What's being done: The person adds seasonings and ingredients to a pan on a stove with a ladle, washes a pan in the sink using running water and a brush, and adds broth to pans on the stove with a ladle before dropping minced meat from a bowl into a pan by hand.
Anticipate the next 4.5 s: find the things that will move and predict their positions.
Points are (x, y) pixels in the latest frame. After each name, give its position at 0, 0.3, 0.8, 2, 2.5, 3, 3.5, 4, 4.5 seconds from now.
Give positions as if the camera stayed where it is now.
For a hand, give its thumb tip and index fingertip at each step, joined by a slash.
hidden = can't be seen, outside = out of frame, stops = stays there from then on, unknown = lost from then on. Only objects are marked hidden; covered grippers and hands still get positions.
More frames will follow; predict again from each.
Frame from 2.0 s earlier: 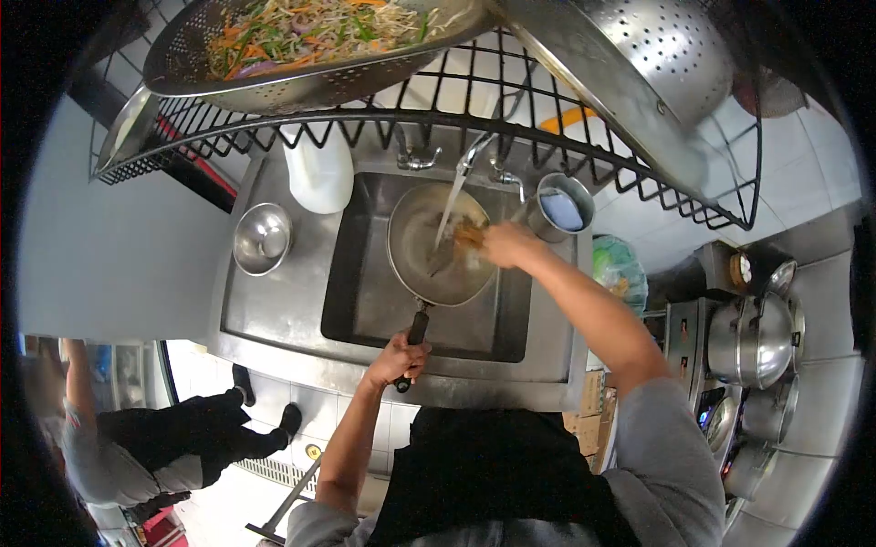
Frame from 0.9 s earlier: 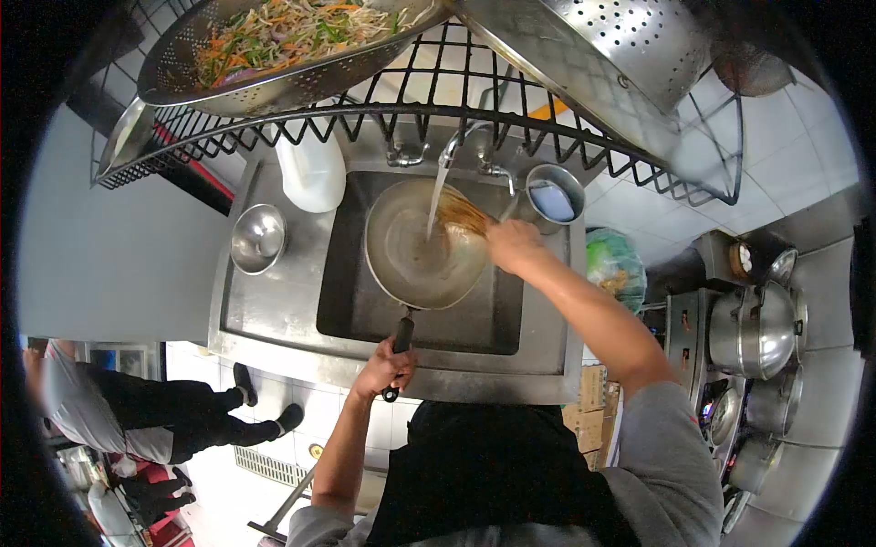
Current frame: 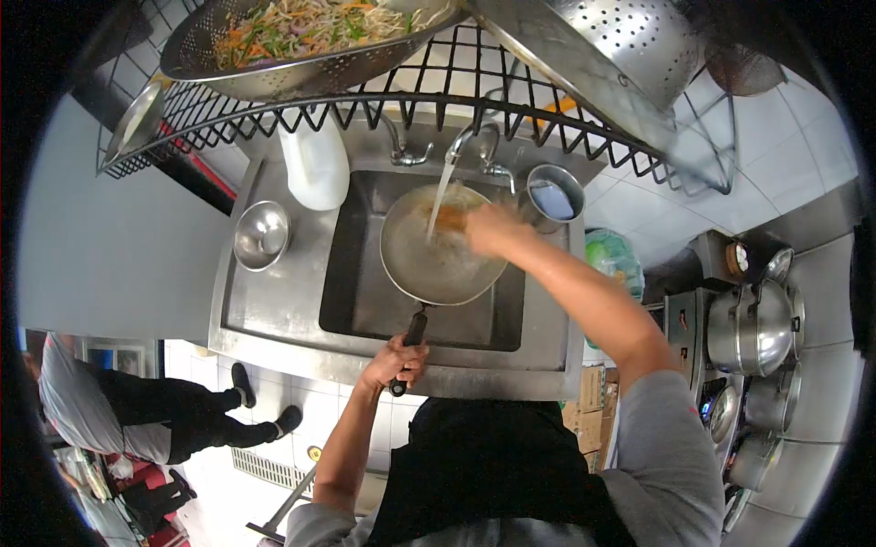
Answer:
silver frying pan with black handle: (442, 245) (451, 250) (444, 253) (400, 240) (459, 248) (387, 249) (434, 248) (337, 264) (539, 277)
bamboo wok brush: (460, 220) (458, 213) (467, 284) (548, 282) (565, 272) (555, 280) stops
left hand: (427, 347)/(417, 352) (423, 352)/(415, 353) (418, 350)/(413, 353) (388, 342)/(381, 350) (413, 345)/(396, 353) (381, 350)/(376, 351) (415, 359)/(403, 366) (345, 392)/(338, 387) (513, 418)/(497, 417)
right hand: (468, 243)/(475, 230) (470, 251)/(477, 233) (502, 289)/(488, 267) (548, 330)/(561, 298) (569, 327)/(585, 293) (537, 279)/(552, 252) (505, 261)/(512, 242) (505, 177)/(504, 181) (614, 411)/(614, 395)

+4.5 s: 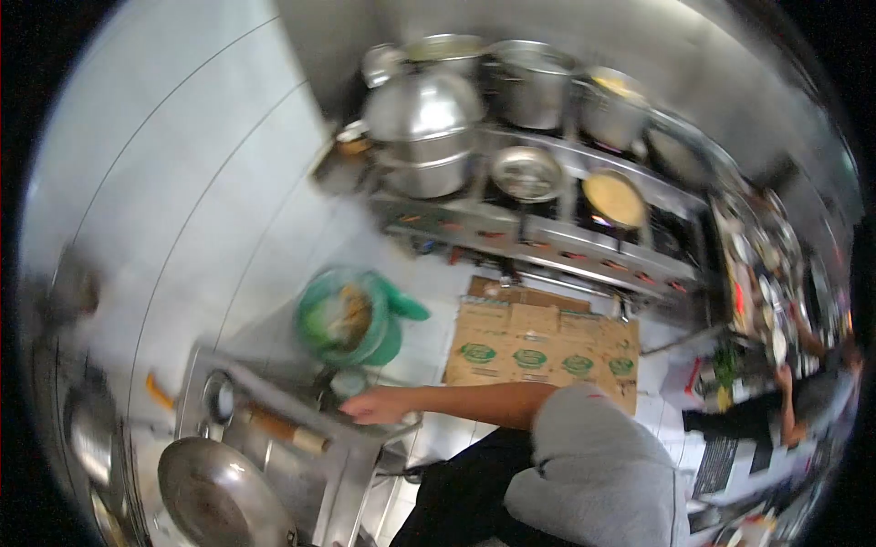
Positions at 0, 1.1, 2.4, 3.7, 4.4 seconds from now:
silver frying pan with black handle: (223, 499) (607, 177) (553, 96) (566, 79) (557, 81)
long steel ladle with wooden handle: hidden (754, 237) (596, 62) (625, 82) (584, 51)
left hand: (343, 529)/(346, 534) (604, 251)/(598, 250) (568, 151)/(561, 154) (569, 118)/(563, 121) (560, 125)/(551, 126)
right hand: (398, 413)/(388, 403) (754, 279)/(758, 273) (610, 79)/(613, 81) (643, 86)/(642, 93) (600, 69)/(603, 69)

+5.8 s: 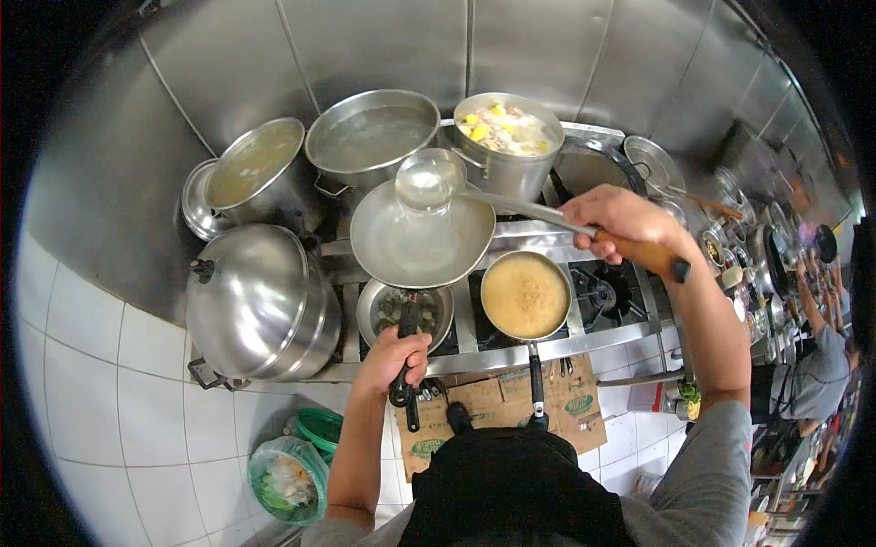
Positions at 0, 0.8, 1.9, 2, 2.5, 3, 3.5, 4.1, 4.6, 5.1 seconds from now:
silver frying pan with black handle: (423, 234) (456, 237) (446, 230) (446, 231) (491, 252) (612, 279) (622, 287) stops
long steel ladle with wooden handle: (531, 211) (571, 234) (543, 186) (522, 158) (586, 170) (707, 273) (697, 273) stops
red long-neck gas lighter: (697, 342) (697, 342) (697, 342) (697, 342) (697, 342) (697, 342) (699, 340) (670, 358) (630, 330) (633, 334)
left hand: (429, 337)/(412, 353) (456, 344)/(440, 359) (444, 339)/(429, 350) (445, 342)/(431, 351) (502, 370)/(494, 368) (636, 369)/(630, 367) (644, 354)/(640, 354) (605, 357)/(609, 359) (537, 352)/(540, 351) (541, 359)/(546, 356)
right hand: (576, 217)/(564, 225) (616, 261)/(605, 268) (581, 191)/(578, 204) (552, 164)/(553, 178) (629, 240)/(630, 206) (716, 312)/(721, 296) (702, 334)/(707, 325) (680, 361)/(674, 361) (637, 332)/(632, 337) (642, 336)/(635, 340)

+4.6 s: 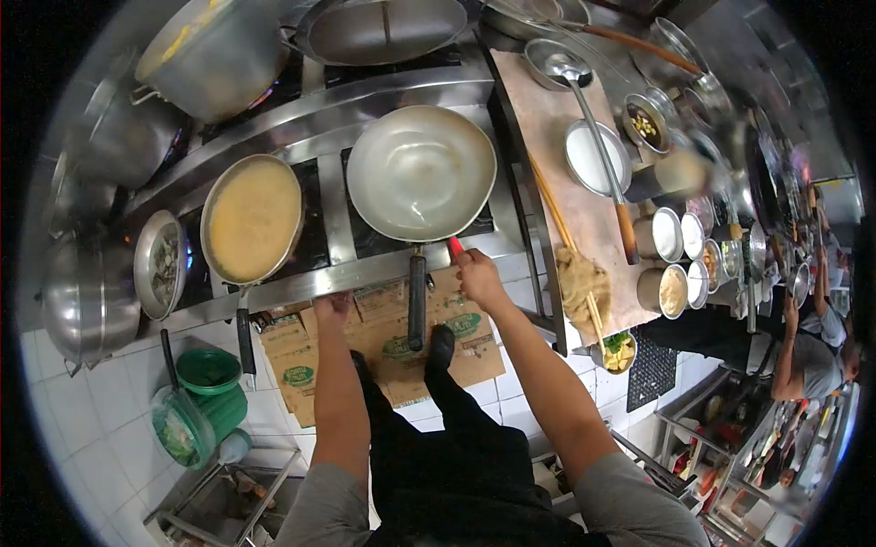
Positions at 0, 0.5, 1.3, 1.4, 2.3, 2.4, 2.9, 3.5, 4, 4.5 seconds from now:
red long-neck gas lighter: (454, 246) (454, 255) (463, 266) (464, 266) (464, 265) (466, 265) (459, 254) (431, 248) (423, 241) (460, 296)
left hand: (325, 278)/(333, 274) (331, 287)/(340, 282) (336, 284)/(344, 279) (336, 285)/(344, 279) (338, 287)/(344, 278) (352, 289)/(361, 281) (383, 274)/(397, 271) (382, 383)/(385, 384) (339, 405)/(336, 401) (355, 408)/(354, 400)
right hand: (460, 253)/(458, 259) (462, 261)/(456, 265) (473, 274)/(466, 272) (473, 274)/(466, 272) (475, 273)/(467, 272) (475, 271)/(468, 270) (470, 265)/(463, 271) (441, 255)/(437, 258) (420, 278)/(420, 281) (480, 325)/(476, 323)

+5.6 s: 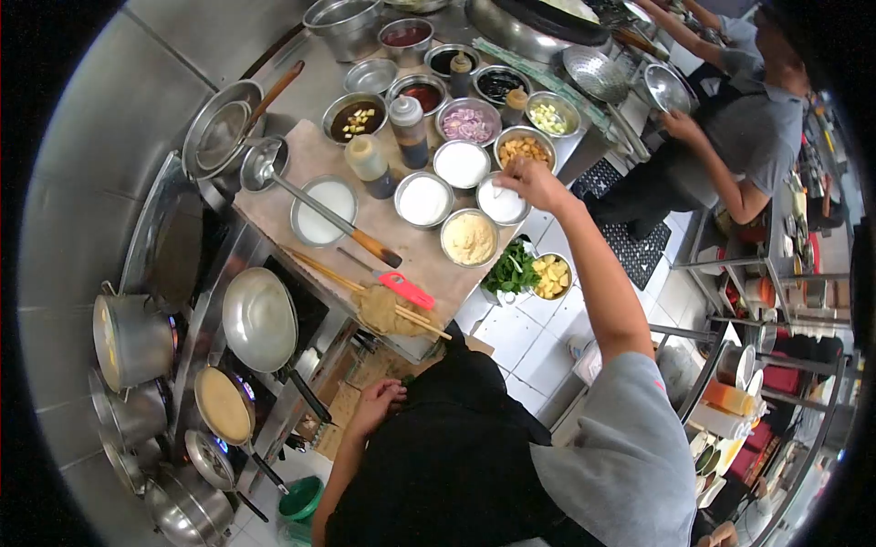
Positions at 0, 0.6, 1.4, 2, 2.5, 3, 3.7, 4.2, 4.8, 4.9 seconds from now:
small metal spoon: (504, 187) (556, 198) (501, 253) (498, 250) (478, 259) (488, 234) stops
steel bowl of minced meat: hidden hidden hidden hidden hidden (673, 520) (673, 520) (672, 521) (689, 541) outside
left hand: (395, 387)/(400, 384) (368, 302)/(374, 298) (383, 351)/(387, 349) (380, 376)/(380, 371) (345, 413)/(349, 408) (362, 437)/(362, 433) (469, 472)/(463, 467) (453, 465)/(444, 459) (469, 477)/(459, 474) (486, 486)/(477, 485)
right hand: (500, 181)/(506, 180) (554, 196)/(548, 196) (502, 250)/(498, 250) (520, 244)/(505, 250) (484, 274)/(484, 265) (462, 347)/(464, 345) outside (659, 528)/(656, 526) (679, 546)/(678, 540) outside

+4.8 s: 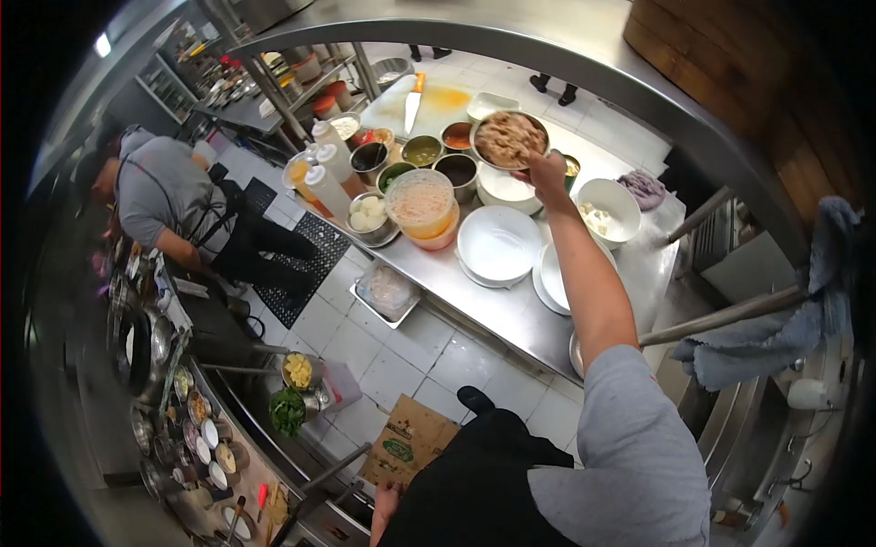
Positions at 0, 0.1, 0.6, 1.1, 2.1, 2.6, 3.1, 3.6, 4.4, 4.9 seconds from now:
steel bowl of minced meat: (509, 139) (504, 136) (404, 407) outside outside outside outside outside outside outside
left hand: (399, 482)/(400, 488) (397, 474)/(401, 479) (366, 474)/(382, 465) outside outside outside outside outside outside outside
right hand: (529, 150)/(528, 153) (526, 151)/(526, 155) (443, 396)/(440, 388) outside/(323, 546) outside outside outside outside outside outside

